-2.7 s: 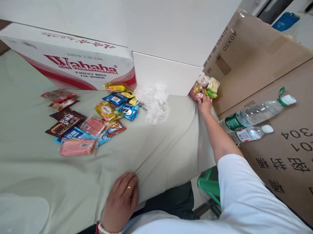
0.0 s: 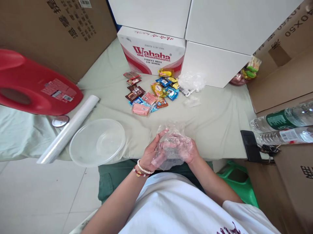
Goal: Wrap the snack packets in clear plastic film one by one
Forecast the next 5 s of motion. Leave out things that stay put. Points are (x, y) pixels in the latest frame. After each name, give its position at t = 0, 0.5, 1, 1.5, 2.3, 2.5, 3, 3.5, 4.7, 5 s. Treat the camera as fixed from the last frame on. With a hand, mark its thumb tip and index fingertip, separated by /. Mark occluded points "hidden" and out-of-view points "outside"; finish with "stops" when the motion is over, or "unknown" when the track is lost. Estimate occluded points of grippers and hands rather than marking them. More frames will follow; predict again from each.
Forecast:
clear plastic film sheet: (172, 146) (174, 138) (174, 131) (180, 134) (178, 133) (177, 134) (176, 133) (176, 133) (179, 137) (178, 136)
dark blue snack packets: (164, 83) (164, 83) (164, 83) (164, 83) (164, 83) (164, 83) (165, 81) (170, 87) (182, 121) (185, 121)
left hand: (160, 133)/(169, 131) (160, 132)/(164, 132) (162, 137)/(157, 127) (166, 133)/(163, 122) (168, 133)/(165, 122) (168, 134)/(165, 122) (167, 133)/(165, 122) (167, 133)/(165, 123) (163, 130)/(162, 121) (162, 132)/(162, 122)
right hand: (180, 135)/(174, 135) (185, 134)/(183, 130) (194, 124)/(196, 126) (204, 127)/(203, 128) (179, 91)/(179, 90) (169, 96)/(172, 93) (168, 81)/(170, 80) (170, 89)/(173, 83) (180, 128)/(180, 118) (182, 127)/(182, 118)

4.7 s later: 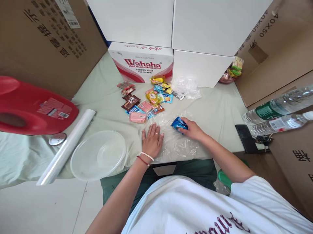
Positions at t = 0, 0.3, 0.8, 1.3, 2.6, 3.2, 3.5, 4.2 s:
clear plastic film sheet: (178, 139) (177, 138) (177, 139) (177, 139) (173, 137) (173, 127) (172, 127) (171, 129)
dark blue snack packets: (179, 124) (182, 123) (168, 133) (171, 133) (174, 132) (174, 132) (173, 132) (173, 136)
right hand: (178, 130)/(177, 120) (180, 129)/(179, 120) (172, 138)/(166, 128) (171, 134)/(170, 124) (189, 158)/(184, 154) (190, 119)/(188, 117) (174, 129)/(172, 120) (173, 128)/(170, 130)

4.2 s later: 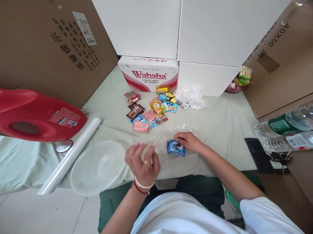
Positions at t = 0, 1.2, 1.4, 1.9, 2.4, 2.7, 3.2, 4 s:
clear plastic film sheet: (175, 141) (169, 143) (172, 146) (169, 146) (177, 145) (162, 147) (169, 140) (161, 151)
dark blue snack packets: (176, 148) (171, 149) (169, 147) (170, 143) (172, 145) (162, 147) (170, 140) (161, 151)
clear plastic bowl: (98, 168) (98, 168) (98, 168) (98, 168) (98, 168) (98, 168) (98, 168) (165, 156)
left hand: (156, 153)/(158, 147) (163, 151)/(169, 148) (156, 142)/(155, 139) (173, 151)/(175, 145) (172, 157)/(177, 148) (169, 163)/(174, 154) (110, 190)/(107, 179) (160, 181)/(167, 174)
right hand: (176, 140)/(173, 142) (174, 151)/(165, 147) (173, 153)/(164, 150) (174, 159)/(167, 157) (186, 144)/(187, 145) (162, 143)/(162, 146) (170, 145)/(167, 140) (163, 147)/(161, 146)

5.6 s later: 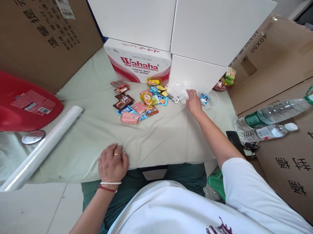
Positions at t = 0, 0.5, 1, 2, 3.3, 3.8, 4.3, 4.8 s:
clear plastic film sheet: (185, 95) (163, 139) (147, 146) (156, 144) (161, 140) (155, 140) (162, 139) (159, 135)
left hand: (125, 153)/(123, 146) (142, 150)/(142, 144) (144, 151)/(134, 142) (146, 144)/(142, 146) (162, 150)/(161, 151) (135, 151)/(129, 146) (138, 132)/(128, 126) (149, 149)/(144, 134)
right hand: (190, 101)/(186, 93) (173, 148)/(168, 150) (175, 153)/(173, 158) (162, 145)/(164, 145) (168, 145)/(173, 146) (173, 143)/(177, 146) (185, 146)/(186, 146) (175, 128)/(174, 123)

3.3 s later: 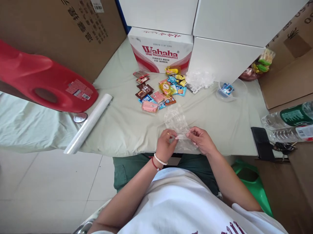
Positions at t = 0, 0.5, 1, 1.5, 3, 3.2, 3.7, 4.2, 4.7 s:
yellow snack packet: (167, 87) (167, 87) (167, 87) (167, 87) (171, 125) (182, 123) (173, 125) (174, 122) (174, 122)
left hand: (178, 138)/(178, 139) (154, 135)/(150, 130) (157, 119)/(148, 113) (166, 136)/(162, 122) (165, 136)/(159, 122) (165, 136)/(158, 122) (160, 133)/(158, 121) (152, 139)/(160, 136) (159, 157)/(161, 142)
right hand: (186, 133)/(190, 135) (190, 133)/(194, 136) (202, 138)/(202, 138) (192, 119)/(191, 114) (175, 129)/(169, 121) (186, 126)/(180, 119) (177, 128)/(170, 120) (186, 147)/(184, 147) (186, 143)/(183, 144)

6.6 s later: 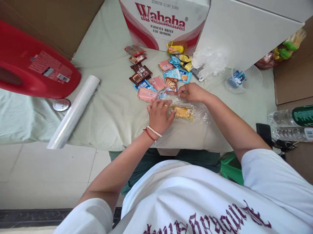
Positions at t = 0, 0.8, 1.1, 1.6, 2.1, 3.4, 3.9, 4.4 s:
clear plastic film sheet: (187, 112) (181, 114) (182, 114) (183, 114) (179, 113) (186, 119) (190, 123) (176, 115)
yellow snack packet: (182, 112) (179, 116) (180, 118) (180, 118) (174, 118) (182, 118) (180, 118) (175, 115)
left hand: (175, 110)/(172, 102) (157, 114)/(159, 110) (177, 121)/(180, 116) (177, 122)/(181, 117) (172, 122)/(177, 123) (177, 123)/(180, 116) (178, 128)/(184, 117) (177, 130)/(185, 121)
right hand: (179, 95)/(178, 97) (179, 108)/(177, 108) (180, 106)/(178, 107) (180, 103)/(179, 102) (175, 119)/(172, 117) (193, 116)/(187, 106) (210, 125)/(206, 123) (184, 113)/(180, 114)

